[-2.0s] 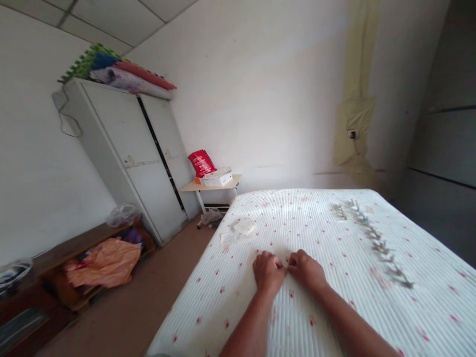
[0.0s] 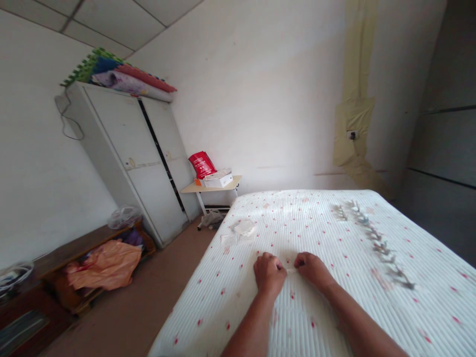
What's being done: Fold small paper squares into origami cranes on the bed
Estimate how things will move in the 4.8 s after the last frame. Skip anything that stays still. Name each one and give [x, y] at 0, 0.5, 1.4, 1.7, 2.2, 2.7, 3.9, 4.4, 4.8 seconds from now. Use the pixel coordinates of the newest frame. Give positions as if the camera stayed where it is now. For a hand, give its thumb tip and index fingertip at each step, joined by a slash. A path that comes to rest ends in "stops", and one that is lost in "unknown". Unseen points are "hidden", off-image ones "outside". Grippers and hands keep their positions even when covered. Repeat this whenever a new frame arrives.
small white folded paper crane: [291, 270] [289, 269] [291, 269] [290, 270] [288, 268] [290, 268] [285, 259] stops
right hand: [304, 268]/[297, 269] [299, 267]/[296, 269] [304, 268]/[297, 268] [304, 268]/[297, 268] [304, 268]/[297, 269] [305, 268]/[297, 268] [288, 261]/[289, 264] [286, 261]/[288, 262] [288, 261]/[286, 257]

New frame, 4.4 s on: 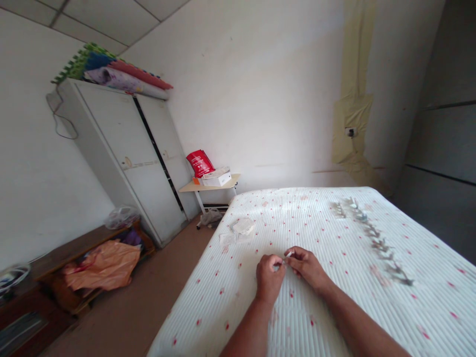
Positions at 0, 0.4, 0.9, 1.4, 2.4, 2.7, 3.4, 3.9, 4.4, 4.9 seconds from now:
small white folded paper crane: [286, 258] [286, 259] [286, 260] [287, 255] [284, 259] [283, 259] [275, 258] [274, 259] [279, 263] [282, 264]
left hand: [281, 266]/[283, 266] [281, 264]/[285, 263] [283, 264]/[286, 264] [282, 266]/[286, 261] [279, 265]/[284, 260] [279, 266]/[285, 262] [273, 255]/[274, 263] [274, 256]/[274, 264] [279, 260]/[277, 270] [281, 262]/[283, 271]
right hand: [286, 259]/[287, 260] [287, 258]/[285, 254] [288, 257]/[286, 253] [287, 262]/[285, 246] [288, 261]/[288, 263] [290, 260]/[286, 259] [283, 261]/[275, 258] [282, 264]/[276, 265] [284, 264]/[280, 269] [285, 263]/[288, 264]

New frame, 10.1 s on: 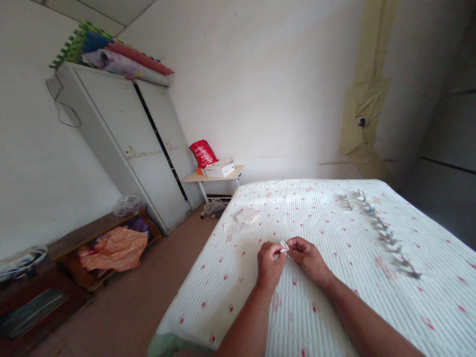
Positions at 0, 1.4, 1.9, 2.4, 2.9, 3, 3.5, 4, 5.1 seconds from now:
right hand: [288, 251]/[289, 251] [286, 250]/[288, 252] [290, 249]/[290, 250] [287, 251]/[289, 254] [287, 250]/[292, 248] [286, 249]/[292, 248] [289, 247]/[294, 245] [288, 246]/[293, 241] [286, 248]/[288, 251]

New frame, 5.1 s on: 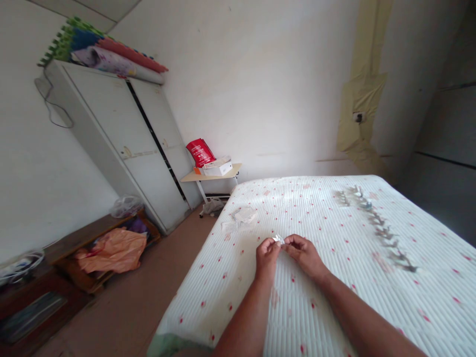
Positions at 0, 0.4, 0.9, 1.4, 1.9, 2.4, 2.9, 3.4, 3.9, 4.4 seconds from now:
left hand: [282, 242]/[280, 247] [281, 243]/[281, 246] [273, 241]/[275, 246] [275, 243]/[277, 251] [280, 246]/[280, 254] [280, 248]/[283, 254] [282, 249]/[284, 253] [284, 248]/[286, 254] [286, 251]/[285, 256] [283, 248]/[283, 252]
right hand: [284, 246]/[286, 248] [286, 245]/[284, 247] [288, 251]/[277, 246] [287, 250]/[277, 247] [285, 249]/[283, 253] [285, 248]/[286, 252] stops

